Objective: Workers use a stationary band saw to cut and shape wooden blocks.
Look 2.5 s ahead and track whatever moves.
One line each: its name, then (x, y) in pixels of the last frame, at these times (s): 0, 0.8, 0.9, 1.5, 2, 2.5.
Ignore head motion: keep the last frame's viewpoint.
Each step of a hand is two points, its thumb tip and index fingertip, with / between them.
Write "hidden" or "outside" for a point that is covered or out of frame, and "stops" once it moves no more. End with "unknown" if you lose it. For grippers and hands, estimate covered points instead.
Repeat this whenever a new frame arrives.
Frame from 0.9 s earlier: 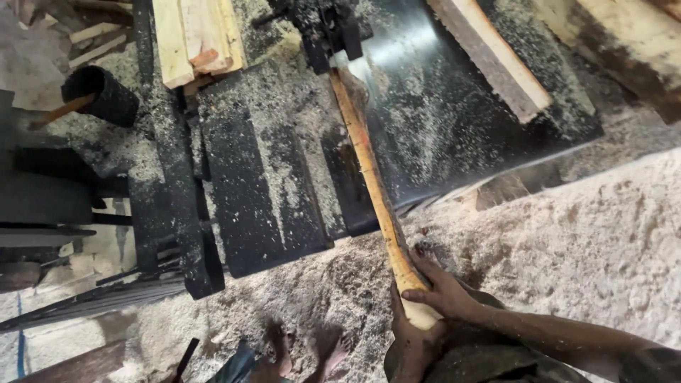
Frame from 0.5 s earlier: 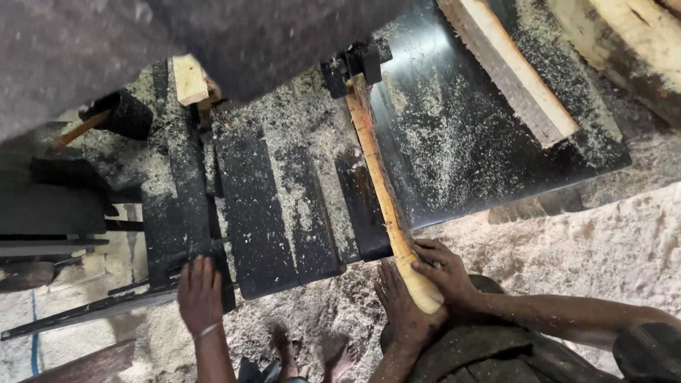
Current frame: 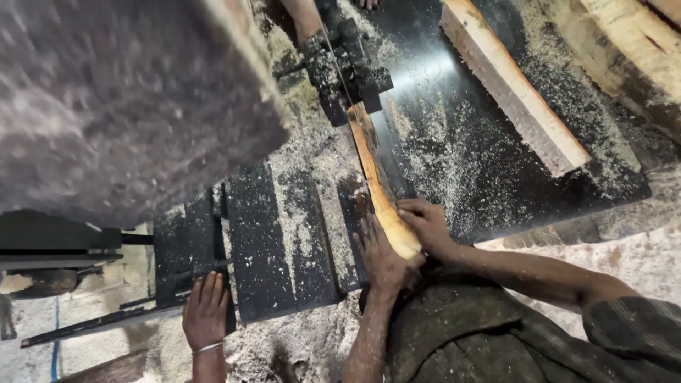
curved yellowish wood piece with rounded end: (373, 170) (368, 133) (368, 133) hidden hidden hidden
straight pale wood block with orange edge: (513, 87) (490, 98) (477, 110) (400, 270) (377, 208) (383, 214)
left hand: (205, 303)/(205, 274) (208, 296)/(218, 267) (213, 290)/(215, 264) (206, 297)/(219, 269) (192, 306)/(217, 277) (196, 311)/(221, 280)
right hand: (402, 213)/(396, 207) (504, 153)/(518, 126) (492, 182)/(507, 157) (393, 336)/(416, 269) (367, 270)/(393, 213) (371, 265)/(399, 212)

